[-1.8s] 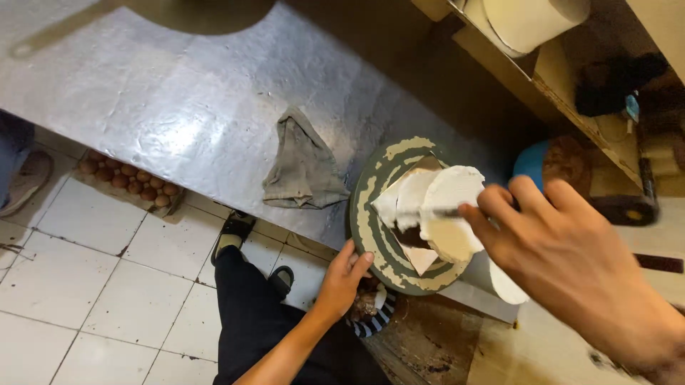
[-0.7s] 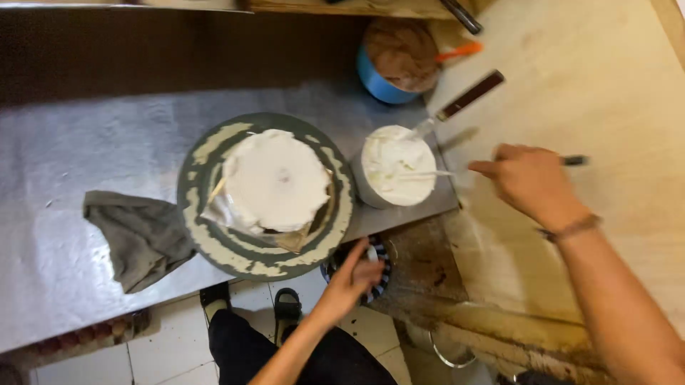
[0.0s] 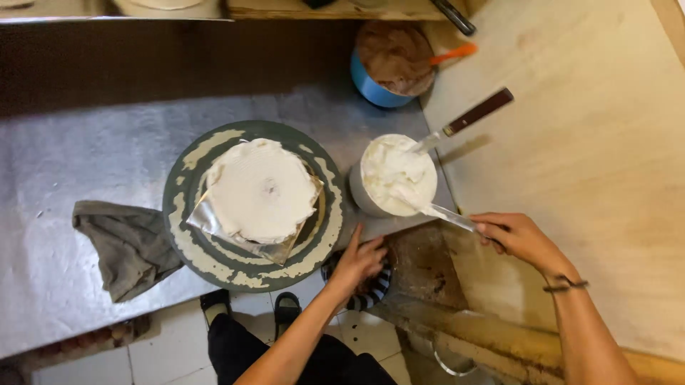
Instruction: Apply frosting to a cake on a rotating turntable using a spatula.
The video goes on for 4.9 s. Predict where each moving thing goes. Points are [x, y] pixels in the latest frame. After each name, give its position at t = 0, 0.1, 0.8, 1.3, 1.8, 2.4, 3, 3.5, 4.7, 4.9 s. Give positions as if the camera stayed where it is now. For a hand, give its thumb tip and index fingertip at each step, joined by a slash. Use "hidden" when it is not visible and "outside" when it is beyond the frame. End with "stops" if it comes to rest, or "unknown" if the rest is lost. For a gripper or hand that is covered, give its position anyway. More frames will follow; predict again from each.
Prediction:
black-handled icing spatula: [454, 218] [451, 205] [153, 220] [188, 216] [153, 192] [155, 194] [262, 170] [341, 176] [443, 209] [432, 211]
worn green cake turntable: [255, 205] [255, 205] [248, 202] [247, 201] [248, 200] [244, 198] [242, 206] [256, 213] [265, 223] [266, 221]
white frosted cake on square foil board: [260, 192] [260, 192] [261, 182] [263, 178] [265, 176] [272, 183] [275, 193] [268, 213] [256, 213] [254, 211]
left hand: [378, 254]/[356, 224] [349, 274]/[335, 246] [209, 275]/[202, 250] [222, 280]/[222, 254] [254, 286]/[250, 259] [241, 277]/[238, 254] [211, 260]/[169, 247] [194, 235]/[186, 223] [192, 238]/[176, 219] [194, 241]/[177, 224]
right hand: [483, 229]/[471, 222] [486, 224]/[474, 213] [163, 208]/[152, 175] [213, 194]/[189, 188] [173, 172]/[142, 171] [176, 173]/[138, 160] [299, 172]/[264, 151] [328, 215]/[335, 207] [449, 205]/[449, 205] [443, 214]/[435, 210]

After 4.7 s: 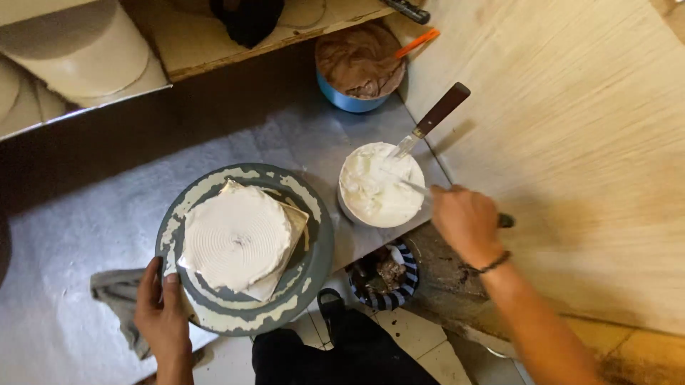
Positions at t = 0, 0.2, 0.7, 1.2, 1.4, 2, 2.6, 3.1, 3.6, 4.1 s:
black-handled icing spatula: [432, 194] [422, 197] [399, 185] [120, 307] [55, 319] [98, 306] [82, 278] [83, 299] [111, 288] [110, 279]
worn green cake turntable: [245, 248] [245, 247] [231, 248] [224, 234] [219, 235] [220, 230] [221, 230] [212, 239] [208, 245] [208, 238]
white frosted cake on square foil board: [239, 237] [237, 236] [229, 233] [212, 218] [199, 228] [203, 225] [203, 222] [191, 234] [194, 238] [188, 235]
left hand: [172, 279]/[155, 263] [174, 283]/[157, 268] [194, 318]/[196, 304] [251, 299]/[254, 290] [252, 296]/[267, 292] [241, 297]/[253, 287] [247, 293]/[255, 284] [222, 301]/[227, 294] [193, 301]/[197, 289] [216, 300]/[224, 296]
right hand: [438, 188]/[439, 187] [433, 199]/[426, 195] [436, 198]/[424, 188] [128, 287]/[113, 283] [48, 310]/[41, 287] [91, 278]/[74, 282] [80, 257]/[50, 261] [88, 282]/[59, 278] [116, 268]/[85, 268] [122, 265]/[91, 255]

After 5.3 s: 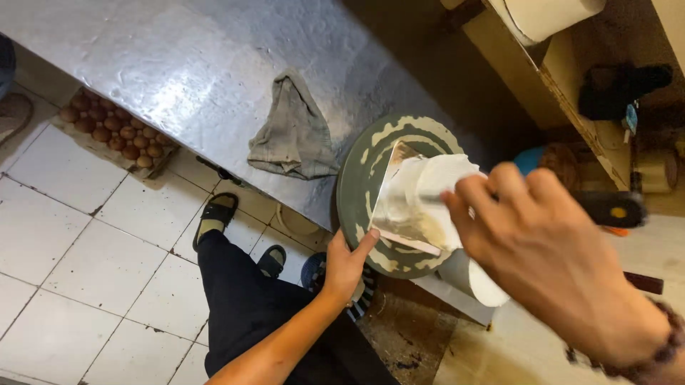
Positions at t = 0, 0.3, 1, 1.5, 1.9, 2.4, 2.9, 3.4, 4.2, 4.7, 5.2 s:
black-handled icing spatula: [446, 198] [445, 227] [451, 226] [457, 229] [499, 290] [470, 337] [473, 318] [439, 249] [471, 302] [442, 300] [438, 294]
white frosted cake on square foil board: [430, 201] [433, 198] [434, 192] [438, 190] [432, 198] [409, 199] [400, 192] [404, 209] [395, 184] [403, 192] [400, 189]
left hand: [374, 234]/[372, 233] [364, 205]/[362, 199] [355, 217]/[347, 196] [361, 233]/[361, 216] [354, 238]/[354, 212] [326, 211]/[337, 209] [342, 184]/[325, 144] [383, 149]/[384, 146] [319, 226]/[312, 234] [338, 283]/[329, 260] [333, 282]/[321, 254]
right hand: [485, 199]/[480, 177] [490, 234]/[498, 225] [493, 233]/[498, 225] [490, 236]/[495, 218] [536, 317]/[512, 286] outside/[472, 352] [446, 339]/[453, 332] [412, 262]/[415, 265] [460, 344]/[479, 317] [430, 347]/[447, 316] [423, 347]/[442, 314]

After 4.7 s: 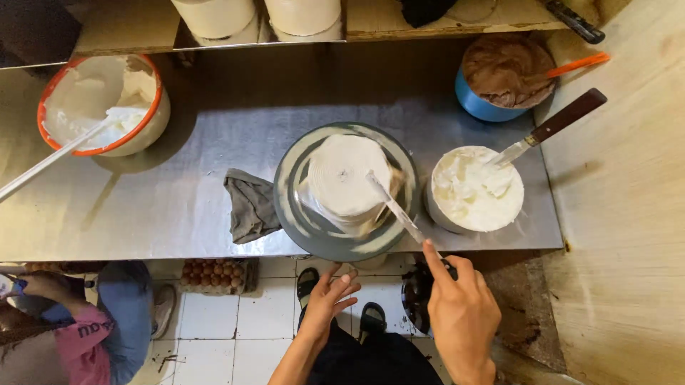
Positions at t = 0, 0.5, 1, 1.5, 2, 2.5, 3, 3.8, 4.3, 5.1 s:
black-handled icing spatula: [417, 234] [407, 233] [405, 236] [404, 233] [398, 233] [398, 235] [396, 235] [395, 235] [389, 234] [388, 246]
left hand: [343, 279]/[343, 267] [337, 281]/[334, 266] [314, 253]/[313, 243] [309, 247]/[308, 240] [341, 263]/[353, 269] [329, 253]/[334, 250] [313, 251]/[324, 248] [312, 246]/[323, 255] [379, 298]/[387, 294] [341, 274]/[343, 262]
right hand: [442, 279]/[426, 244] [434, 283]/[419, 245] [432, 288]/[415, 248] [431, 287]/[415, 245] [426, 285]/[410, 246] [423, 284]/[407, 245] [418, 284]/[405, 246] [419, 283]/[405, 246] [414, 283]/[398, 245] [401, 289]/[395, 250]

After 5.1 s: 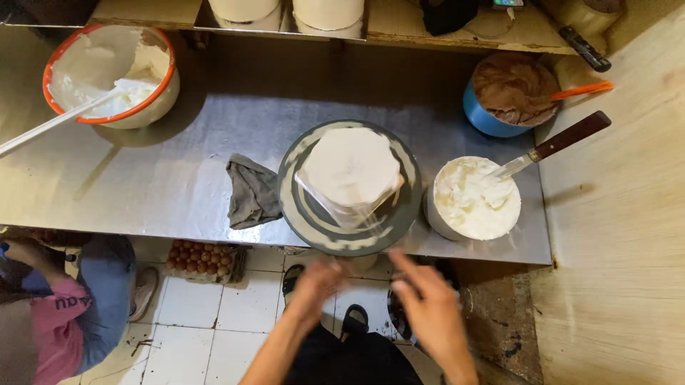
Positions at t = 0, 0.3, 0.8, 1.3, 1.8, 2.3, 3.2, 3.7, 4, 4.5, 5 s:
black-handled icing spatula: [387, 244] [495, 247] [530, 277] [493, 252] [421, 213] [411, 219] [277, 174] [290, 178] [293, 183] [292, 179] [305, 182]
worn green cake turntable: [349, 187] [350, 188] [353, 187] [348, 180] [348, 186] [348, 186] [347, 193] [357, 182] [331, 182] [354, 181] [338, 181]
white frosted cake on square foil board: [350, 171] [347, 170] [343, 170] [350, 167] [354, 187] [348, 188] [353, 177] [362, 162] [341, 163] [361, 159] [349, 158]
left hand: [337, 269]/[339, 258] [316, 253]/[318, 243] [316, 254]/[319, 255] [280, 190]/[272, 175] [310, 146]/[313, 146] [312, 149]/[312, 148] [318, 242]/[326, 240] [355, 250]/[362, 243] [279, 218]/[293, 203] [333, 240]/[348, 226] [309, 223]/[316, 210]
right hand: [397, 287]/[394, 249] [493, 270]/[492, 282] [537, 304]/[535, 292] [464, 287]/[469, 282] [393, 231]/[398, 232] [388, 234]/[390, 233] [290, 155]/[288, 146] [303, 159]/[301, 149] [312, 164]/[306, 157] [308, 158]/[303, 150] [324, 160]/[317, 152]

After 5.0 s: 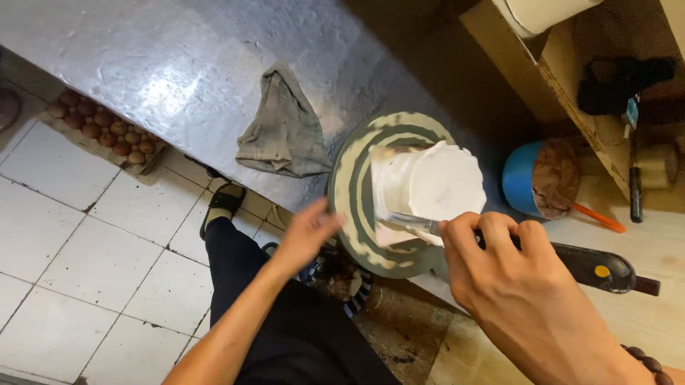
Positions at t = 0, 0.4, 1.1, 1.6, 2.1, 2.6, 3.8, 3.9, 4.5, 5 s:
left hand: [342, 219]/[347, 202] [363, 267]/[364, 255] [359, 258]/[359, 242] [364, 260]/[365, 249] [364, 250]/[359, 228] [351, 228]/[352, 207] [356, 241]/[360, 231] [361, 258]/[361, 245] [366, 263]/[364, 250] [360, 249]/[362, 233]
right hand: [499, 238]/[489, 217] [498, 240]/[482, 216] [490, 236]/[474, 213] [493, 239]/[477, 211] [498, 246]/[472, 210] [496, 244]/[461, 207] [497, 246]/[483, 217] [496, 248]/[473, 212] [493, 246]/[477, 213] [501, 252]/[474, 217]

